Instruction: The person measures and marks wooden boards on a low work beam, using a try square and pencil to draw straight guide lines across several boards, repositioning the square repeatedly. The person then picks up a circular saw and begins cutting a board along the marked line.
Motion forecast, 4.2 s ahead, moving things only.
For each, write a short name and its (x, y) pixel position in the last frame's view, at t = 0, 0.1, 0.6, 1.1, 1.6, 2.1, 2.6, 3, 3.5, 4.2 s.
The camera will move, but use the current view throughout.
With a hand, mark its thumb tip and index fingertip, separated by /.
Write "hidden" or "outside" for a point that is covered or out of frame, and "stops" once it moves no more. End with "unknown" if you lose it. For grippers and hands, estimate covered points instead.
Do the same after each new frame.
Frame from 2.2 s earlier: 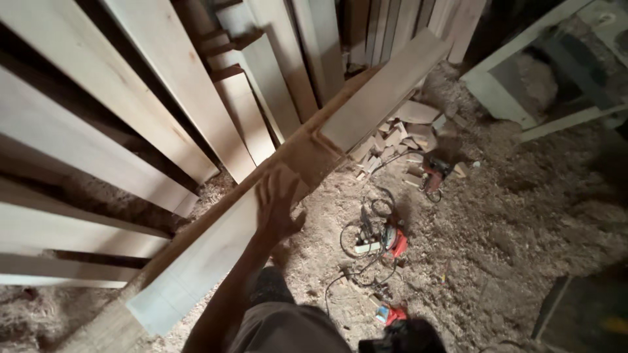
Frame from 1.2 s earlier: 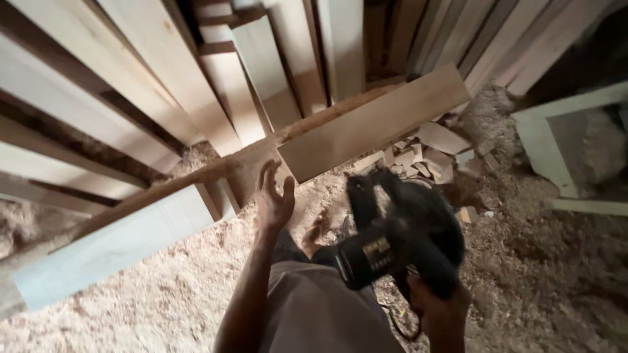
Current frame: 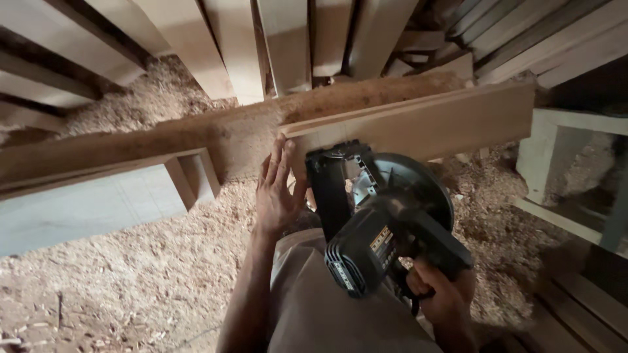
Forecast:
black circular saw: (388, 218) (388, 220) (389, 219) (391, 218) (393, 214) (392, 205) (390, 198) (387, 185) (385, 171) (392, 157)
tan wooden board with pencil lines: (412, 127) (411, 127) (413, 128) (413, 132) (414, 133) (416, 129) (418, 128) (420, 126) (426, 121) (450, 113)
left hand: (302, 176)/(289, 142) (303, 176)/(289, 143) (304, 175)/(290, 144) (303, 175)/(295, 147) (304, 178)/(302, 151) (305, 175)/(305, 150) (306, 180)/(302, 155) (306, 178)/(304, 152) stops
right hand: (421, 264)/(425, 253) (421, 265)/(425, 253) (423, 266)/(427, 247) (426, 268)/(429, 248) (430, 266)/(433, 247) (430, 253)/(435, 241) (429, 247)/(433, 232) (424, 234)/(428, 218) (429, 220)/(432, 206) (436, 207)/(444, 190)

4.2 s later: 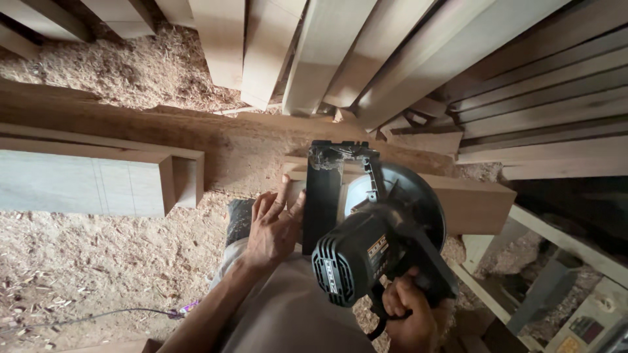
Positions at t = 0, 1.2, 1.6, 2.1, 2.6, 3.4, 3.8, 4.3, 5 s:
black circular saw: (378, 224) (450, 256) (509, 337) outside outside outside outside (453, 316) (382, 259)
tan wooden board with pencil lines: (437, 199) (368, 199) (446, 204) (463, 200) (430, 196) (381, 181) (381, 179) (421, 187) (429, 201)
second tan wooden board with pencil lines: hidden hidden (297, 184) (306, 186) (269, 184) stops
left hand: (297, 217)/(303, 193) (290, 223)/(284, 169) (340, 206)/(357, 156) (363, 209)/(375, 159) (333, 205)/(344, 161) (381, 237)/(396, 220) (314, 212)/(345, 170) (324, 186)/(326, 158) (310, 213)/(318, 183)
right hand: (404, 284)/(414, 270) (445, 303)/(460, 296) outside outside outside outside outside outside (404, 312)/(407, 315)

